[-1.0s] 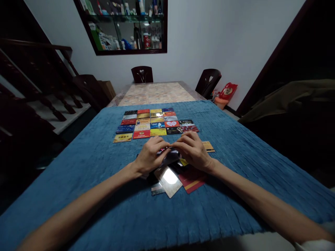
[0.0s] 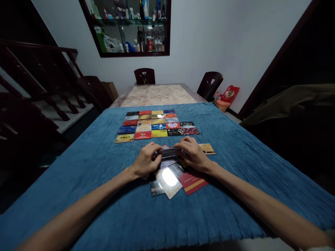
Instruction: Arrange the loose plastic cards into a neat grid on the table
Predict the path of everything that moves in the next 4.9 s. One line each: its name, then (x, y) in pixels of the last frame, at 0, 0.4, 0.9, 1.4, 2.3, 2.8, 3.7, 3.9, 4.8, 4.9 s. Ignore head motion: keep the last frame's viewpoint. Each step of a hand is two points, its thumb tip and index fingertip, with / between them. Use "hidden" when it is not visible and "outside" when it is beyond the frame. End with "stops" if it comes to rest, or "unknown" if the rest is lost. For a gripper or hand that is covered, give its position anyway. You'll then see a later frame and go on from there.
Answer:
silver-gray plastic card: (168, 153) (168, 152) (167, 151) (165, 149) (160, 140) (150, 134) (131, 116) (131, 117) stops
left hand: (159, 154)/(163, 154) (159, 153)/(163, 152) (156, 151)/(161, 150) (155, 150)/(159, 149) (152, 145)/(157, 137) (143, 140)/(147, 128) (126, 120)/(129, 117) (127, 120)/(130, 117) (128, 121)/(130, 120) (128, 121)/(130, 120)
right hand: (177, 150)/(172, 148) (176, 151)/(170, 146) (175, 151)/(169, 144) (176, 150)/(168, 144) (170, 143)/(163, 133) (157, 138)/(152, 128) (137, 119)/(137, 118) (137, 119)/(137, 118) stops

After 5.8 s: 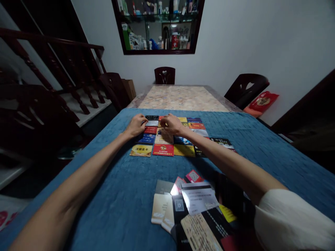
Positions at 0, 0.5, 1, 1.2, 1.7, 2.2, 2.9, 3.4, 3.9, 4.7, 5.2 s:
beige-gold plastic card: (201, 234) (201, 234) (201, 234) (201, 234) (201, 234) (195, 234) (191, 217) (185, 196) (186, 187) (193, 195) (186, 183)
left hand: (147, 122)/(149, 124) (160, 135)/(162, 137) (177, 166)/(181, 168) (183, 181)/(186, 182) (195, 229)/(205, 218) outside outside (181, 214)/(185, 216) (173, 201)/(181, 201) (187, 219)/(189, 228) (186, 212)/(190, 209)
right hand: (164, 126)/(162, 126) (175, 137)/(173, 139) (195, 161)/(193, 163) (200, 174)/(198, 175) (207, 195)/(203, 198) (205, 219)/(202, 219) outside/(196, 241) (201, 224)/(202, 228) (205, 212)/(206, 218) (203, 223)/(195, 220) (212, 214)/(208, 216)

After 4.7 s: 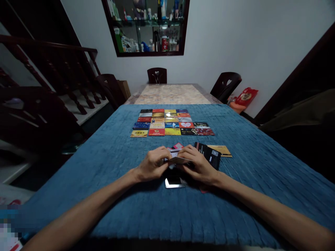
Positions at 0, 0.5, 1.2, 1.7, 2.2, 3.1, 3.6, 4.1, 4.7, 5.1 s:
beige-gold plastic card: (179, 160) (174, 153) (175, 154) (172, 149) (172, 147) (164, 136) (159, 123) stops
left hand: (170, 161)/(171, 165) (169, 157)/(172, 157) (164, 152)/(169, 151) (161, 148)/(166, 146) (162, 149)/(167, 141) (158, 142)/(162, 134) (154, 127)/(156, 125) stops
right hand: (180, 164)/(175, 162) (184, 156)/(182, 157) (185, 151)/(179, 148) (182, 152)/(176, 143) (183, 150)/(176, 142) (172, 142)/(168, 133) (166, 128)/(165, 125) (163, 128)/(163, 126) (163, 128)/(163, 127) unknown

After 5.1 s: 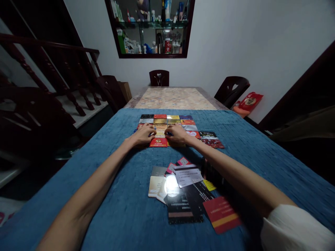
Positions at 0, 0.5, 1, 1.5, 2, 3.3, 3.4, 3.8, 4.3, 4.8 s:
black plastic card with QR code: (220, 178) (220, 178) (220, 178) (220, 178) (225, 180) (225, 180) (225, 179) (223, 168) (219, 165) (218, 163)
left hand: (154, 136)/(156, 136) (156, 133)/(157, 133) (165, 138)/(167, 139) (188, 161)/(187, 160) (209, 180)/(208, 178) (228, 197)/(212, 179) (228, 198)/(213, 179) (213, 173)/(213, 173) (204, 165)/(213, 163) (203, 163)/(211, 162)

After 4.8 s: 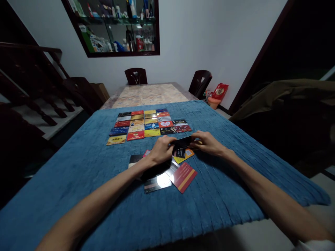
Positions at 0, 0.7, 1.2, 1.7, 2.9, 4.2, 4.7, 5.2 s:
left hand: (172, 145)/(179, 143) (173, 145)/(177, 147) (175, 144)/(180, 144) (176, 146)/(181, 147) (169, 146)/(178, 144) (171, 143)/(175, 143) (167, 139)/(172, 138) (166, 139)/(171, 137)
right hand: (191, 143)/(190, 145) (190, 138)/(188, 140) (184, 148)/(185, 150) (185, 147)/(182, 147) (189, 139)/(188, 142) (188, 141)/(183, 139) (186, 144)/(179, 134) (186, 143)/(179, 133)

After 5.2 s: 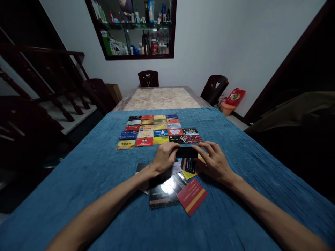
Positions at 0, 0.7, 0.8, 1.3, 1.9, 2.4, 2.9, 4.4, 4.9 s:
black plastic card with QR code: (186, 152) (189, 150) (189, 151) (190, 152) (195, 146) (192, 124) (192, 123) (189, 125) (189, 126)
left hand: (175, 149)/(181, 148) (178, 155)/(185, 143) (178, 156)/(185, 143) (180, 157)/(184, 145) (186, 152)/(187, 141) (184, 129)/(186, 123) (185, 127)/(185, 122) (183, 127)/(182, 126) (183, 127)/(183, 127)
right hand: (197, 156)/(190, 146) (198, 155)/(192, 143) (198, 156)/(192, 143) (200, 157)/(192, 144) (202, 153)/(195, 139) (199, 129)/(193, 120) (198, 127)/(191, 119) (195, 127)/(190, 123) (195, 126)/(190, 124)

